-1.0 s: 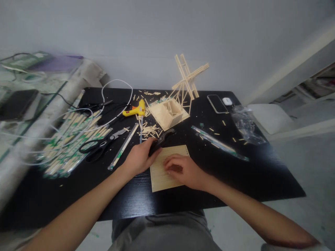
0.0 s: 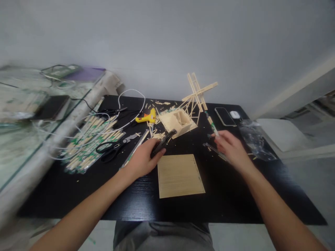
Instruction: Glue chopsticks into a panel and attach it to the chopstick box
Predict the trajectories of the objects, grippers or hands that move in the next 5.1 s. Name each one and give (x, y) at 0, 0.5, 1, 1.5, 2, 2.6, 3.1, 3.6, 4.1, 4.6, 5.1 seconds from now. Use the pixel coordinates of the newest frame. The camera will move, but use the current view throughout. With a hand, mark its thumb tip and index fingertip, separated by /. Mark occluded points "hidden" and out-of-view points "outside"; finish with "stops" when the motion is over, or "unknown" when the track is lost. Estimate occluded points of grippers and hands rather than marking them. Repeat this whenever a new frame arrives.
dark grey cutting pliers: (161, 144) (146, 160) (148, 162) stops
black-handled scissors: (118, 145) (118, 145) (116, 142) (134, 142) (156, 143) (157, 145) (136, 131) (129, 134) (135, 133) stops
clear and green chopstick wrapper: (212, 125) (188, 157) (181, 153) (184, 152) (194, 144) (191, 147) (193, 145) (192, 145) (188, 156) (181, 163) (179, 157)
left hand: (163, 148)/(161, 146) (144, 167)/(141, 152) (108, 147)/(108, 144) unknown
right hand: (213, 135)/(212, 137) (182, 146)/(176, 156) (178, 153)/(175, 152) (180, 152)/(179, 153) (189, 144)/(188, 143) (186, 146)/(186, 144) (189, 143)/(186, 142) (189, 143)/(185, 141) (181, 156)/(176, 157) (176, 163)/(169, 162) (174, 160)/(171, 159)

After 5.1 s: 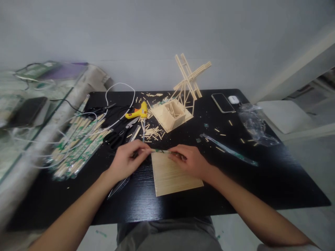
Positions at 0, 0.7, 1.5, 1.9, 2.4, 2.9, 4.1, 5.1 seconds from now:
dark grey cutting pliers: (120, 184) (120, 184) (120, 184) (120, 184) (120, 184) (120, 184) (130, 158) (149, 140)
clear and green chopstick wrapper: (172, 153) (171, 152) (217, 111) (211, 116) (207, 117) stops
wooden chopstick: hidden (147, 151) (145, 136) (156, 144) (160, 150) (161, 150) (181, 136) (180, 140)
wooden chopstick: hidden (147, 152) (145, 138) (156, 144) (160, 151) (161, 151) (172, 144) (172, 144)
left hand: (149, 150)/(150, 152) (151, 152)/(151, 152) (129, 138)/(131, 149) (139, 142)/(136, 154) (148, 148)/(147, 151) (151, 151)/(150, 151) (119, 169)/(124, 151) (150, 145)/(148, 140)
right hand: (168, 156)/(166, 155) (171, 153)/(169, 154) (214, 118)/(214, 120) (204, 128)/(213, 116) (178, 144)/(174, 140) (173, 152)/(167, 151) (184, 138)/(178, 137) (179, 142)/(173, 139)

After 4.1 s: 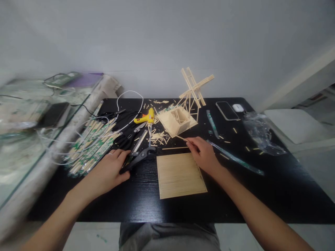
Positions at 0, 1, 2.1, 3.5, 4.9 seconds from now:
dark grey cutting pliers: (137, 160) (156, 144) (156, 141) (157, 141) (155, 143)
wooden chopstick: (186, 141) (185, 145) (176, 139) (177, 139) (171, 139)
left hand: (126, 169)/(132, 153) (156, 148)/(154, 144) (155, 148)/(154, 143) (153, 149)/(150, 151) (152, 149)/(150, 149)
right hand: (188, 143)/(183, 142) (184, 147)/(178, 144) (165, 139)/(167, 139) (165, 137)/(167, 138) (162, 137)/(164, 146)

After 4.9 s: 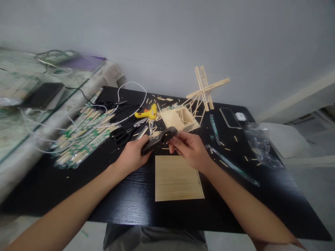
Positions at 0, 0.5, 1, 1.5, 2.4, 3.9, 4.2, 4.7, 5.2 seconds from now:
dark grey cutting pliers: (157, 142) (158, 140) (159, 141) (158, 141) (158, 141) (131, 122) (125, 121) stops
square chopstick panel: (178, 177) (178, 177) (178, 177) (178, 177) (178, 177) (178, 177) (178, 177) (178, 177) (184, 185)
wooden chopstick: (178, 139) (178, 138) (179, 140) (179, 139) (179, 138) (167, 133) (158, 146) (147, 147) (150, 152)
left hand: (152, 147)/(150, 147) (156, 147)/(155, 144) (157, 148)/(158, 140) (156, 148)/(157, 140) (155, 149)/(152, 149) (149, 134)/(143, 135) (145, 130)/(139, 130) (147, 136)/(141, 134) (146, 137)/(141, 134)
right hand: (169, 136)/(169, 146) (170, 134)/(168, 143) (170, 135)/(167, 146) (171, 136)/(170, 147) (171, 133)/(169, 144) (182, 125)/(190, 127) (175, 159)/(176, 158) (178, 175)/(172, 156) (184, 180)/(184, 165)

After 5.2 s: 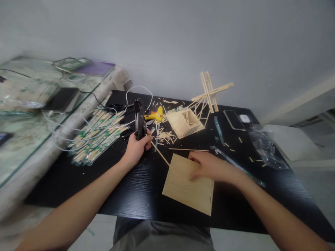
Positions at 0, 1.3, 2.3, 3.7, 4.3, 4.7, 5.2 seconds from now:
dark grey cutting pliers: (139, 123) (148, 127) (147, 168) (155, 171) stops
wooden chopstick: (159, 151) (165, 152) (219, 141) (219, 140) (223, 137) (225, 138) (230, 138)
yellow hot glue gun: (156, 115) (156, 115) (156, 115) (168, 126) (189, 145) (190, 147) (197, 150)
left hand: (155, 137)/(150, 134) (164, 141)/(158, 141) (141, 179)/(142, 155) (161, 133)/(159, 135) (178, 154)/(177, 156) (179, 156)/(177, 158) (184, 159)/(184, 158)
right hand: (190, 179)/(190, 165) (174, 164)/(170, 162) (208, 146)/(208, 145) (210, 142)/(211, 145) (215, 141)/(213, 143) (213, 143)/(213, 146) (218, 141)/(216, 144)

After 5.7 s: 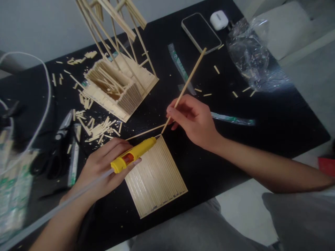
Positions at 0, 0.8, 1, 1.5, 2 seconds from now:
wooden chopstick: (184, 91) (181, 95) (179, 100) (168, 113) (148, 125)
yellow hot glue gun: (133, 155) (126, 159) (122, 162) (97, 170) (50, 151)
left hand: (137, 158)/(138, 155) (130, 164)/(131, 158) (126, 167)/(127, 158) (110, 169)/(110, 165) (90, 155)/(82, 145)
right hand: (166, 109)/(170, 112) (159, 126)/(161, 126) (159, 130)/(160, 131) (157, 134)/(152, 135) (151, 140)/(142, 136)

